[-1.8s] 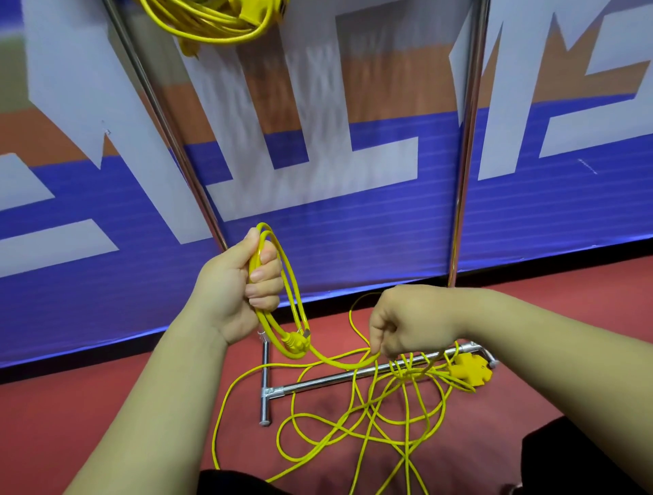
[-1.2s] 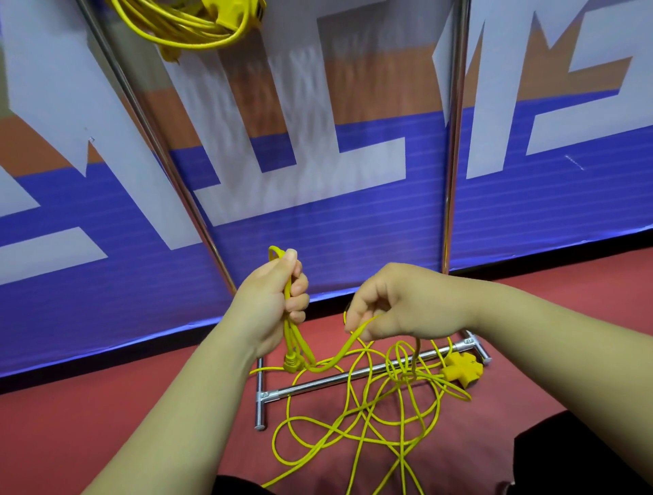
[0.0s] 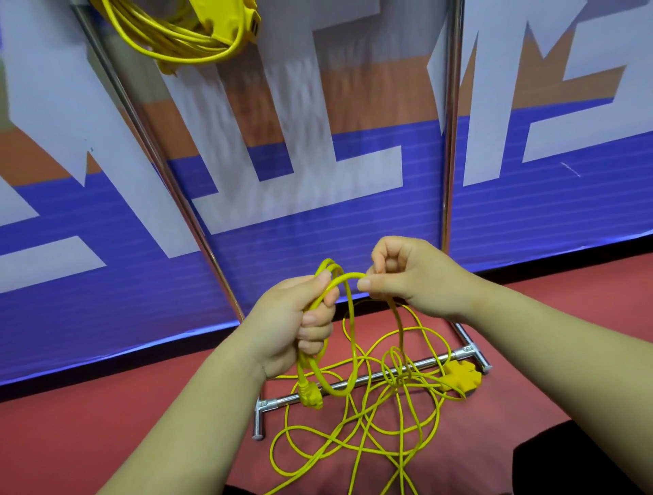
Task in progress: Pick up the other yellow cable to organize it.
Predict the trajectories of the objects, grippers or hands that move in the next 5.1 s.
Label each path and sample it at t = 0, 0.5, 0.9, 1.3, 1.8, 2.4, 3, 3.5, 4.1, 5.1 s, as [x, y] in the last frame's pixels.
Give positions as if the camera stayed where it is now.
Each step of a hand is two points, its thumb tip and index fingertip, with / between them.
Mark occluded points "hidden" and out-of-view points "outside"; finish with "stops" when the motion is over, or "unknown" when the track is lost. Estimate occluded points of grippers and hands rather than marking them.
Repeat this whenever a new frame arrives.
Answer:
yellow extension cable: [353, 373] [309, 361] [291, 371] [300, 368] [329, 367] [339, 374] [342, 361] [342, 379] [340, 384] [338, 353]
left hand: [332, 271]/[330, 300] [282, 263]/[267, 294] [296, 277]/[310, 307] [290, 257]/[317, 303] [328, 284]/[311, 322] [292, 274]/[292, 281] [298, 273]/[295, 238] [287, 260]/[302, 232] [286, 256]/[294, 234] [279, 245]/[298, 232]
right hand: [356, 288]/[376, 275] [372, 296]/[374, 289] [362, 278]/[362, 269] [370, 279]/[369, 271] [370, 281]/[371, 277] [351, 278]/[363, 272] [376, 242]/[360, 226] [372, 261]/[351, 246] [370, 264]/[356, 266] [362, 269]/[370, 239]

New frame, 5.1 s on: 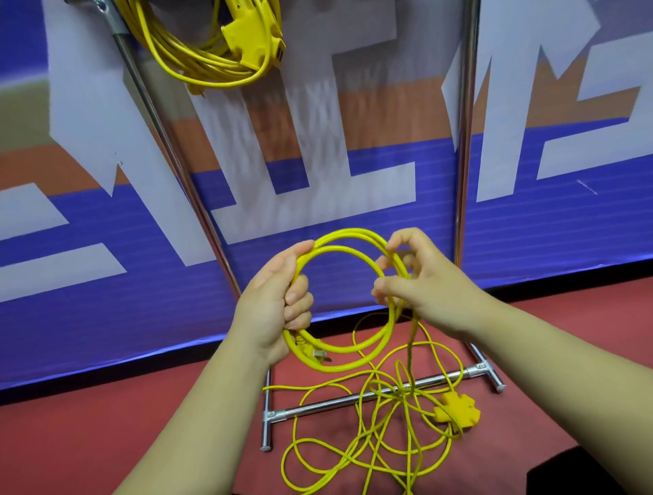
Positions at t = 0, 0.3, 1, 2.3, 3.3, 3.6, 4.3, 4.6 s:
yellow extension cable: [352, 365] [355, 368] [358, 367] [380, 374] [364, 350] [336, 351] [329, 376] [349, 377]
left hand: [297, 258]/[315, 245] [308, 267]/[324, 254] [317, 266]/[334, 245] [388, 343]/[385, 326] [326, 262]/[337, 271] [291, 258]/[304, 267] [333, 324]/[335, 319] [365, 342]/[366, 332]
right hand: [377, 283]/[385, 253] [375, 272]/[368, 241] [388, 255]/[384, 239] [375, 277]/[374, 261] [390, 360]/[393, 345] [348, 381]/[353, 367] [345, 278]/[355, 272] [371, 252]/[382, 248]

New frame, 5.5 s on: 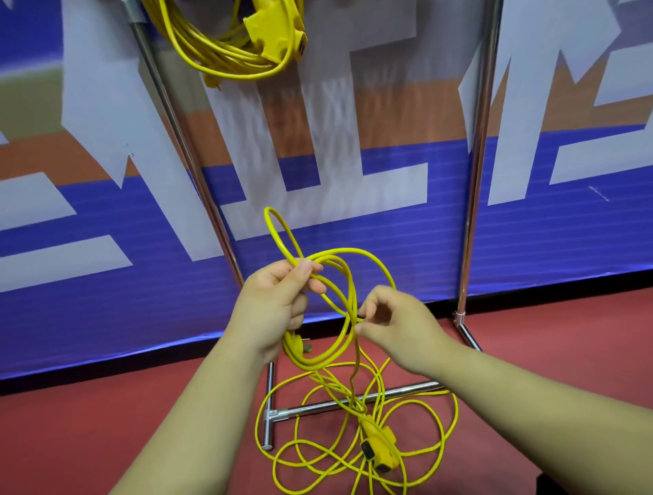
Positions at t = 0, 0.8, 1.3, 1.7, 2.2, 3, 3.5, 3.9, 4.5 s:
yellow extension cable: [339, 352] [299, 366] [380, 366] [379, 362] [371, 390] [365, 348] [337, 357] [325, 359] [350, 378]
left hand: [304, 264]/[317, 271] [283, 292]/[292, 291] [286, 276]/[300, 264] [291, 263]/[311, 249] [318, 299]/[321, 292] [340, 272]/[351, 270] [309, 270]/[316, 267] [289, 273]/[303, 266] [259, 269]/[270, 257]
right hand: [355, 329]/[369, 320] [422, 285]/[427, 280] [429, 332]/[421, 330] [377, 310]/[361, 331] [383, 293]/[388, 281] [382, 349]/[392, 330] [353, 335]/[367, 318] [405, 273]/[401, 271] [393, 373]/[398, 378]

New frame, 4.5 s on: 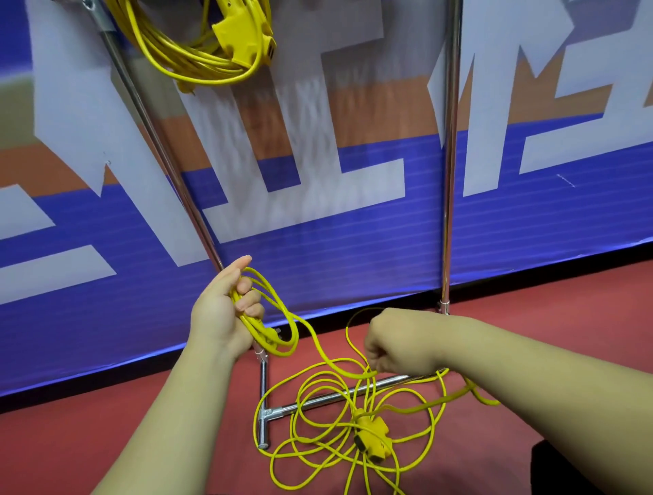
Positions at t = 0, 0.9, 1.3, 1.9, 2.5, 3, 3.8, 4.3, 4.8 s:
yellow extension cable: [335, 367] [331, 362] [355, 374] [369, 372] [369, 348] [363, 345] [313, 322] [361, 357] [355, 347]
left hand: [242, 268]/[252, 256] [324, 294]/[335, 277] [351, 295]/[365, 279] [346, 291]/[365, 256] [334, 275]/[329, 251] [313, 263]/[322, 236] [271, 267]/[284, 254] [365, 310]/[363, 297] [355, 291]/[357, 290]
right hand: [375, 360]/[380, 365] [366, 320]/[358, 315] [375, 278]/[390, 265] [365, 279]/[364, 278] [383, 237]/[374, 229] [375, 240]/[369, 234] [382, 292]/[389, 283] [374, 266]/[387, 254] [364, 304]/[394, 282]

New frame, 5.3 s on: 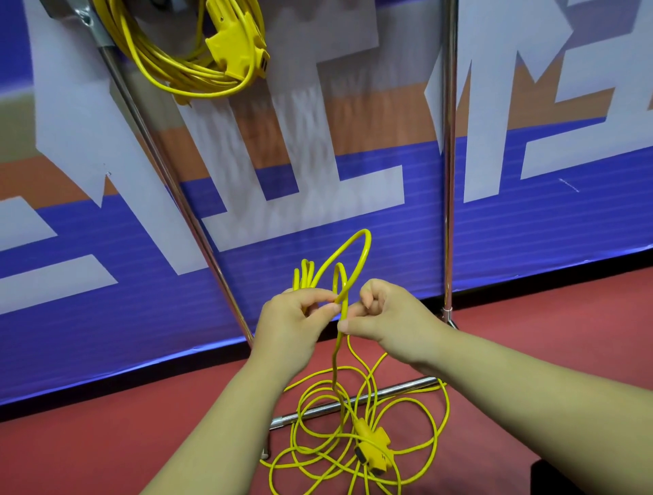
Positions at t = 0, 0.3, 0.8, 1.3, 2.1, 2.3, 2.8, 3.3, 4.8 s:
yellow extension cable: [337, 362] [370, 366] [311, 342] [299, 342] [342, 367] [339, 369] [318, 361] [306, 358] [348, 385]
left hand: [336, 301]/[340, 298] [309, 289]/[313, 289] [273, 270]/[284, 268] [263, 270]/[271, 271] [319, 275]/[330, 273] [300, 276]/[313, 267] [264, 287]/[274, 267] [277, 290]/[283, 262] [310, 298]/[324, 285]
right hand: [342, 328]/[368, 306] [376, 287]/[374, 275] [362, 299]/[368, 300] [346, 321]/[355, 307] [348, 306]/[356, 304] [361, 288]/[365, 297] [427, 299]/[418, 295] [397, 351]/[373, 350] [380, 351]/[375, 351]

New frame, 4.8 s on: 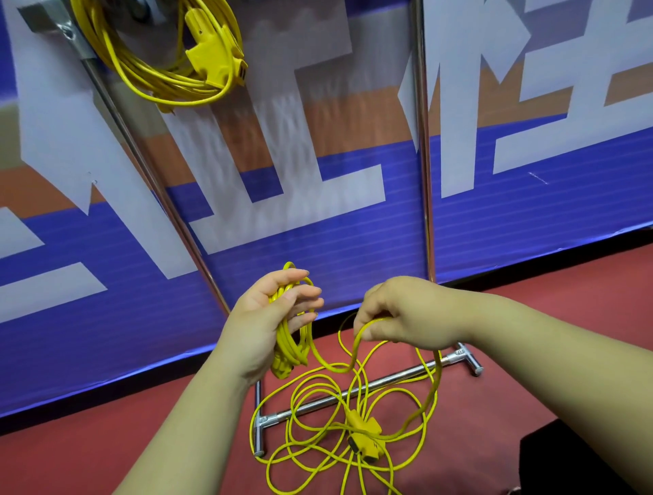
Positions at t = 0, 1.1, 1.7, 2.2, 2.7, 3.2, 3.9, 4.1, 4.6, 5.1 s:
yellow extension cable: [332, 367] [344, 387] [320, 355] [329, 357] [309, 343] [317, 342] [311, 370] [311, 360] [283, 343] [300, 347]
left hand: [294, 290]/[306, 277] [311, 300]/[291, 263] [288, 303]/[305, 286] [273, 284]/[289, 265] [242, 275]/[252, 258] [248, 271]/[257, 249] [303, 277]/[312, 283] [303, 278]/[312, 282] [241, 269]/[250, 270] [252, 277]/[258, 251]
right hand: [360, 334]/[356, 335] [400, 280]/[414, 259] [407, 303]/[394, 291] [366, 354]/[361, 313] [356, 286]/[364, 287] [365, 274]/[372, 300] [323, 295]/[327, 304] [319, 304]/[323, 306] [343, 298]/[345, 292] [366, 275]/[378, 283]

